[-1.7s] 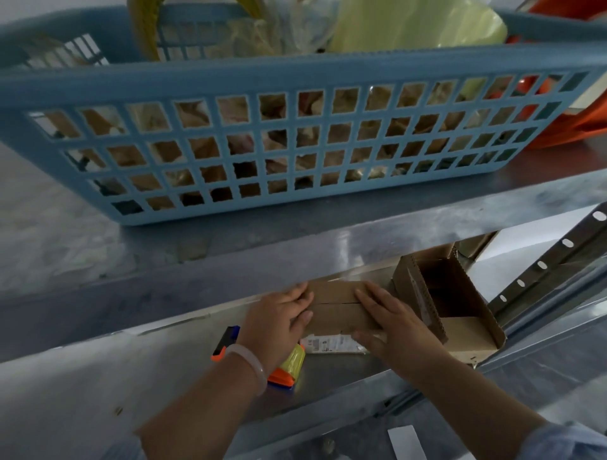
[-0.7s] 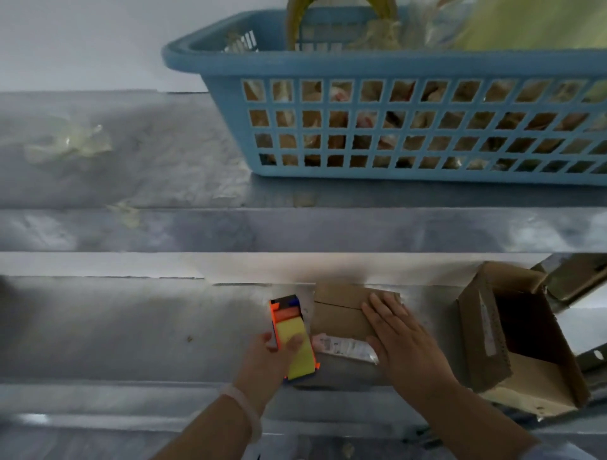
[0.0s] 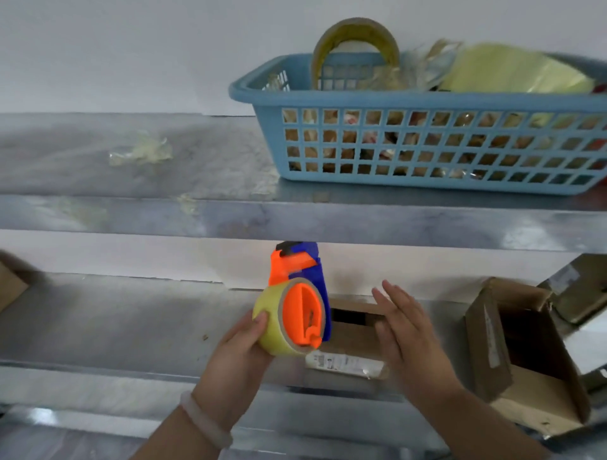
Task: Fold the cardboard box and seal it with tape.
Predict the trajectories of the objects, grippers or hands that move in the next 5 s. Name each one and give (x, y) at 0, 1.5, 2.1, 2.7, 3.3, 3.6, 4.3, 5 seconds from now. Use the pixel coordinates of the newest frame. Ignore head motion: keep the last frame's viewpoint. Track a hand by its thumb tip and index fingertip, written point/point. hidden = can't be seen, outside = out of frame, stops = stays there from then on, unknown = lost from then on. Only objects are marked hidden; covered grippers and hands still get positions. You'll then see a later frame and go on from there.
blue and orange tape dispenser: (295, 302) (364, 303) (363, 305) (388, 305) (367, 307) (366, 306) (366, 306) (421, 321)
left hand: (271, 310)/(289, 296) (306, 277)/(319, 284) (314, 304)/(317, 297) (318, 300)/(322, 300) (300, 308)/(306, 314) (304, 309)/(306, 322) (314, 297)/(329, 298) (311, 302)/(321, 306)
right hand: (378, 315)/(369, 290) (364, 290)/(354, 268) (362, 289)/(352, 267) (385, 295)/(373, 271) (352, 299)/(339, 279) (349, 297)/(337, 276) (350, 298)/(338, 276) (414, 314)/(402, 290)

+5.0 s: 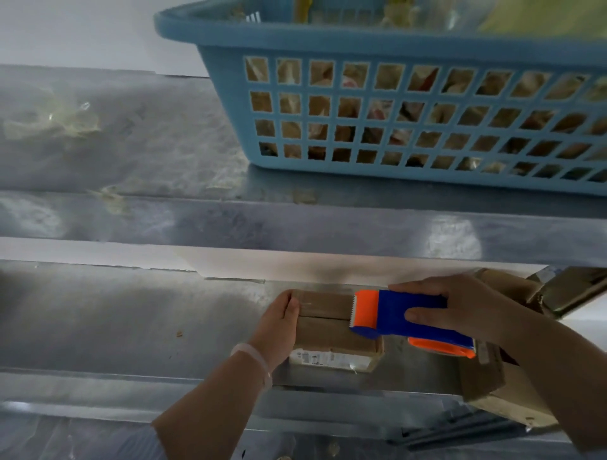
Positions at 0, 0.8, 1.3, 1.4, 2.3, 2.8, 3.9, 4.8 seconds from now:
small closed cardboard box: (332, 329) (299, 339) (299, 338) (293, 339) (285, 336) (285, 336) (283, 340) (279, 333)
blue and orange tape dispenser: (413, 321) (361, 326) (399, 334) (393, 338) (407, 350) (390, 361) (385, 338) (339, 335)
left hand: (294, 296)/(305, 300) (293, 325)/(293, 296) (292, 326)/(295, 298) (279, 325)/(288, 300) (302, 333)/(314, 319) (303, 332)/(315, 319) (297, 339)/(308, 311) (266, 300)/(264, 299)
right hand: (405, 313)/(393, 288) (358, 315)/(347, 288) (387, 324)/(377, 299) (381, 327)/(370, 302) (395, 331)/(382, 321) (365, 336)/(351, 324) (370, 394)/(376, 370) (303, 308)/(317, 305)

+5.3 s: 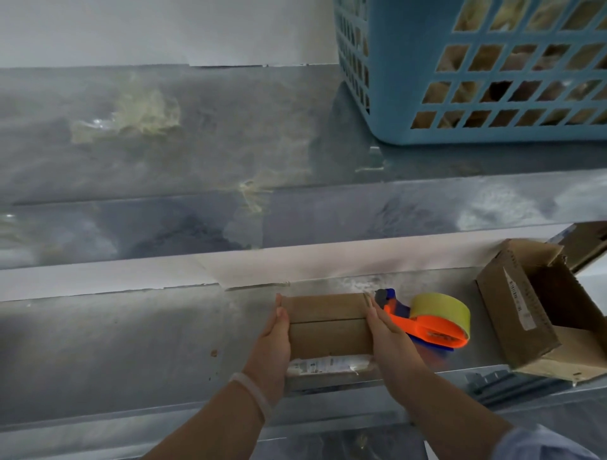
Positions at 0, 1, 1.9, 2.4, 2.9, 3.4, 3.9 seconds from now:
small closed cardboard box: (328, 332) (322, 320) stops
blue and orange tape dispenser: (426, 320) (426, 320) (448, 321) (440, 312) (405, 345) (401, 353) (442, 352)
left hand: (284, 301)/(287, 297) (341, 356)/(306, 304) (439, 315)/(442, 322) (397, 307)/(420, 314) (338, 292)/(358, 312) (330, 316)/(338, 324) (271, 324)/(272, 333)
right hand: (368, 304)/(365, 295) (422, 298)/(420, 261) (478, 326)/(459, 316) (455, 304)/(417, 307) (414, 314)/(398, 295) (418, 349)/(387, 304) (446, 350)/(428, 317)

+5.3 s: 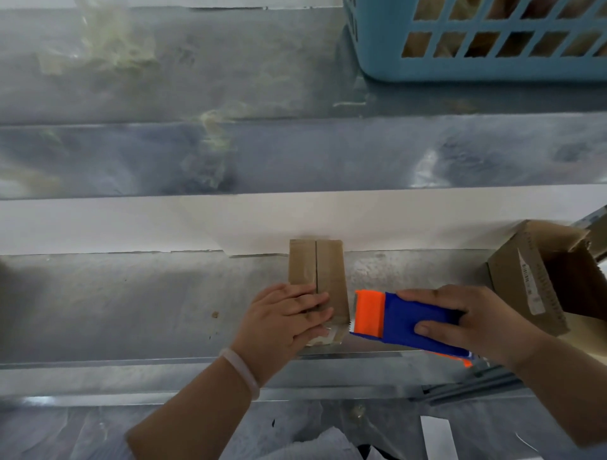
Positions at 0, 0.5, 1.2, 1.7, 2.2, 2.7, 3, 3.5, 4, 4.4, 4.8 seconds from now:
blue and orange tape dispenser: (411, 323) (444, 329) (417, 282) (405, 297) stops
left hand: (325, 321)/(332, 306) (323, 322)/(329, 308) (324, 323)/(330, 308) (322, 321)/(328, 304) (322, 321)/(329, 304) (318, 320)/(317, 299) (295, 318)/(300, 284) (310, 295)/(300, 273) (296, 299)/(285, 274) (296, 301)/(285, 273) (305, 293)/(306, 270)
right hand: (415, 328)/(405, 293) (447, 334)/(426, 296) (418, 280)/(409, 245) (395, 337)/(391, 308) (348, 296)/(335, 290) (330, 322)/(327, 289) (336, 321)/(326, 291) (327, 299)/(334, 272) (338, 295)/(339, 275) (330, 303)/(339, 276) (329, 296)/(332, 275)

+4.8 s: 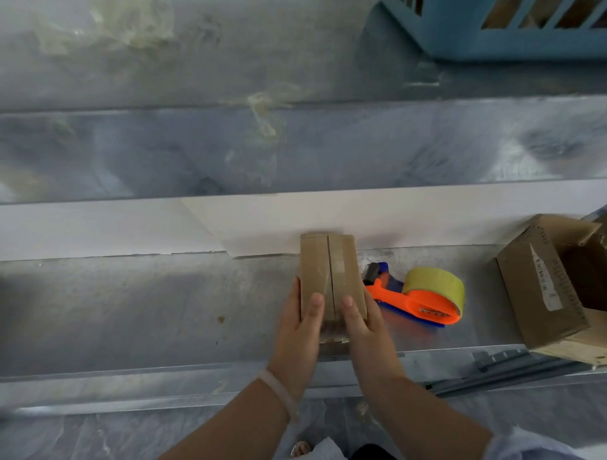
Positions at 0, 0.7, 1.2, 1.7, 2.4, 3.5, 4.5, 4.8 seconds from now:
small closed cardboard box: (332, 287) (307, 307) (300, 304) (314, 292) (318, 294) (320, 291) stops
blue and orange tape dispenser: (416, 295) (416, 295) (416, 295) (416, 295) (416, 295) (436, 269) (430, 310) (437, 322)
left hand: (320, 296)/(318, 271) (271, 282)/(264, 258) (262, 295)/(252, 259) (299, 309)/(288, 279) (292, 310)/(289, 281) (292, 286)/(291, 262) (328, 279)/(328, 249) (430, 312)/(434, 293)
right hand: (344, 298)/(345, 275) (338, 295)/(333, 278) (331, 277)/(335, 252) (301, 323)/(342, 256) (313, 319)/(352, 266) (435, 278)/(445, 237) (432, 296)/(438, 260) (450, 292)/(440, 291)

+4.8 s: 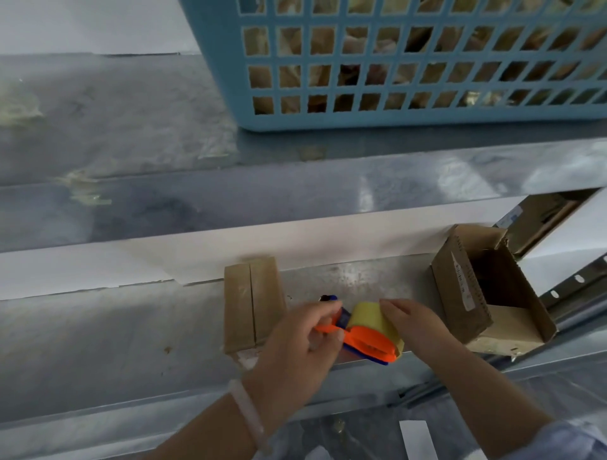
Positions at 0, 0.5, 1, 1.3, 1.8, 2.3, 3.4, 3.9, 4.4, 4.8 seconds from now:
blue and orange tape dispenser: (362, 331) (360, 330) (371, 313) (346, 334) (324, 337) (315, 334) (310, 337) (304, 340) (334, 339) (351, 340)
left hand: (343, 323)/(348, 305) (361, 329)/(368, 333) (325, 315)/(353, 322) (315, 308)/(319, 290) (291, 323)/(300, 296) (276, 315)/(282, 312) (251, 301)/(259, 309) (245, 301)/(251, 308) (171, 279)/(187, 280) (186, 310)/(189, 322)
right hand: (381, 302)/(375, 301) (396, 323)/(381, 319) (396, 327)/(348, 314) (374, 334)/(341, 309) (338, 327)/(320, 302) (335, 333)/(314, 309) (329, 364)/(309, 302) (322, 363)/(304, 309) (347, 368)/(331, 302) (355, 351)/(342, 315)

